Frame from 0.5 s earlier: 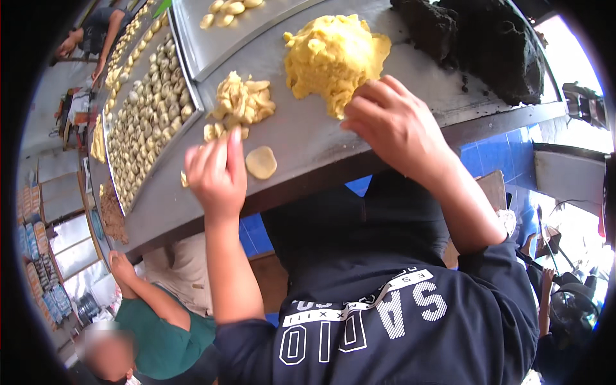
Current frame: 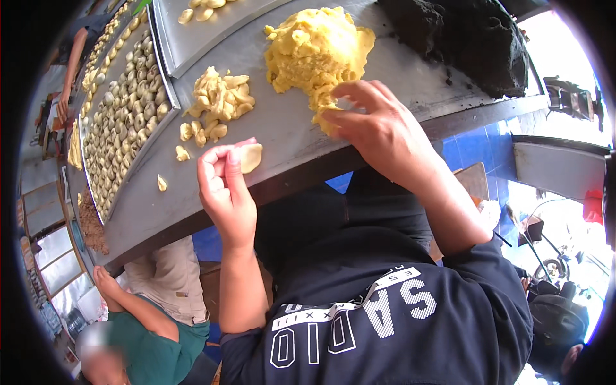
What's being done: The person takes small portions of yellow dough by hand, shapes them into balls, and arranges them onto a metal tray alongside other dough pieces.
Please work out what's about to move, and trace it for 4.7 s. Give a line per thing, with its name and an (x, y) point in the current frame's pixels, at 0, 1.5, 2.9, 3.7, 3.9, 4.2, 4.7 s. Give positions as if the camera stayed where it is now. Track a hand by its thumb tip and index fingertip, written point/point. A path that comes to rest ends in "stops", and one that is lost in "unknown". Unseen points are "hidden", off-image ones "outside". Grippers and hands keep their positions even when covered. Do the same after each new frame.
pale round dough wrapper: (249, 157) (275, 130) (271, 150) (276, 164) (278, 167) (280, 175) (275, 165)
portion of yellow dough: (327, 117) (296, 132) (280, 152) (278, 163) (280, 164) (281, 173) hidden
left hand: (236, 155)/(234, 146) (253, 127)/(253, 108) (280, 155)/(283, 149) (312, 171)/(282, 156) (320, 180)/(285, 158) (321, 193)/(291, 171) (315, 173)/(280, 169)
right hand: (340, 137)/(332, 124) (313, 145)/(304, 128) (341, 131)/(331, 123) (333, 126)/(331, 118) (306, 156)/(302, 147) (300, 167)/(295, 132) (325, 122)/(323, 112)

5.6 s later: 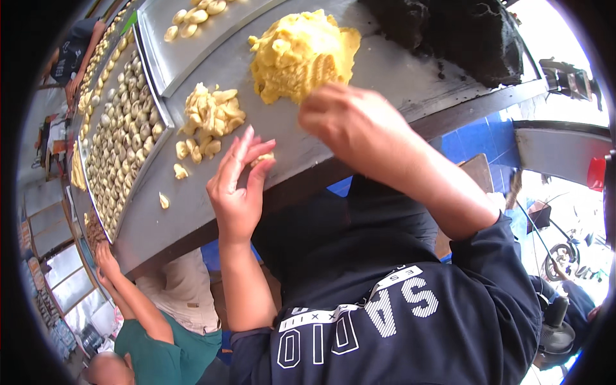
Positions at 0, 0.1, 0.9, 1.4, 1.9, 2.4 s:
pale round dough wrapper: (263, 159) (273, 159) (260, 173) (262, 173) (203, 59) hidden
portion of yellow dough: hidden hidden (311, 126) (325, 103) (309, 122) hidden
left hand: (266, 158)/(251, 125) (272, 156)/(256, 121) (260, 176)/(248, 156) (255, 147)/(246, 144) (175, 158)/(167, 124) (156, 206)/(147, 199)
right hand: (323, 133)/(316, 127) (310, 109)/(312, 104) (328, 137)/(317, 129) (332, 124)/(327, 116) (323, 131)/(307, 123) (339, 131)/(336, 133)

